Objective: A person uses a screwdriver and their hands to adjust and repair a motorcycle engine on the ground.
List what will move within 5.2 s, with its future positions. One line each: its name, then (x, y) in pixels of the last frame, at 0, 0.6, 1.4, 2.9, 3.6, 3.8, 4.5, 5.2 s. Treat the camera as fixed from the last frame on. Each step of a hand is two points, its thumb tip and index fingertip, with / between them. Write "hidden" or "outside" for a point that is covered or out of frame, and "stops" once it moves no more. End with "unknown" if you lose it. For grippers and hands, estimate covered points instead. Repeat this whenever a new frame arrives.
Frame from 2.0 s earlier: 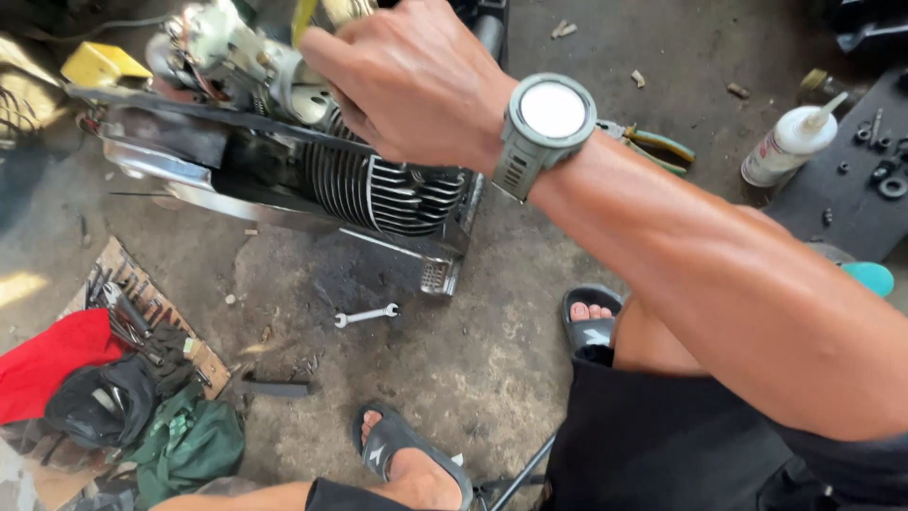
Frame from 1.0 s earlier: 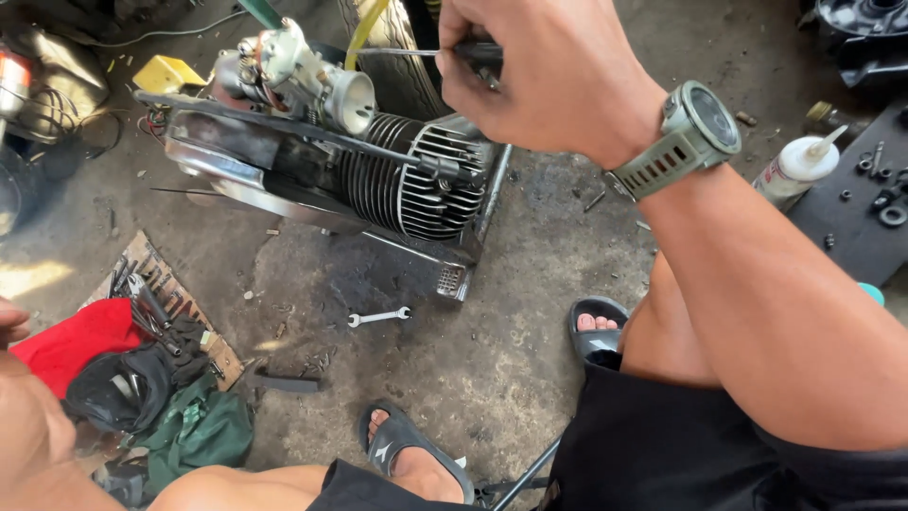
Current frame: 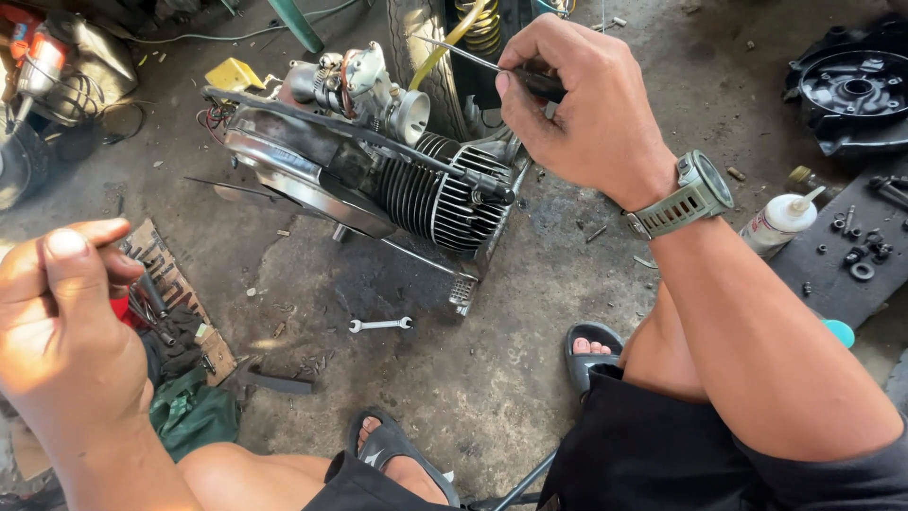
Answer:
black-handled screwdriver: (511, 74) (514, 70) (521, 57) (470, 85) (517, 43) stops
left hand: (57, 237)/(113, 232) (50, 239)/(109, 234) (50, 238)/(108, 232) (307, 136)/(308, 137) (390, 154)/(386, 147) (393, 153)/(382, 145) (390, 148)/(394, 153) (386, 145)/(400, 157)
right hand: (506, 78)/(509, 76) (507, 77)/(512, 65) (517, 64)/(525, 52) (467, 103)/(466, 90) (515, 52)/(522, 40) (518, 49)/(526, 37) stops

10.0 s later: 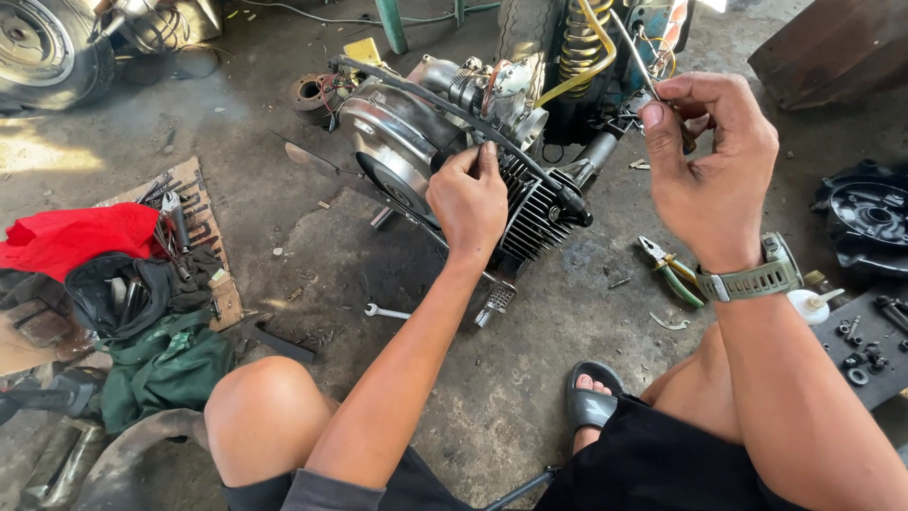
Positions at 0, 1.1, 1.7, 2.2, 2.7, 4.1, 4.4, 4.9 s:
black-handled screwdriver: (655, 97) (654, 98) (537, 195) (469, 227) (473, 219) stops
left hand: (491, 147)/(500, 164) (492, 146)/(501, 181) (547, 246)/(545, 230) (476, 259)/(471, 260) (465, 247)/(466, 251) (456, 238)/(464, 249) stops
right hand: (653, 101)/(664, 96) (652, 103)/(664, 96) (535, 194)/(537, 180) (473, 231)/(474, 226) (469, 221)/(474, 222) (463, 212)/(469, 217) stops

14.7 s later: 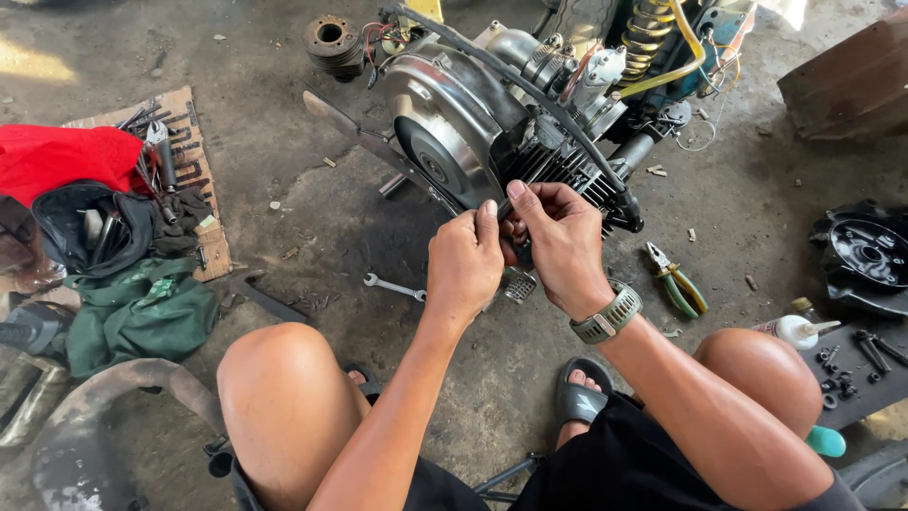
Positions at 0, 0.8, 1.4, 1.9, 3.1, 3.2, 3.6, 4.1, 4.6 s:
left hand: (489, 204)/(509, 243) (487, 203)/(511, 242) (488, 204)/(506, 244) (486, 204)/(503, 247) (479, 200)/(514, 247) (480, 200)/(515, 249) (479, 203)/(516, 254) (476, 204)/(516, 240) (498, 223)/(489, 231)

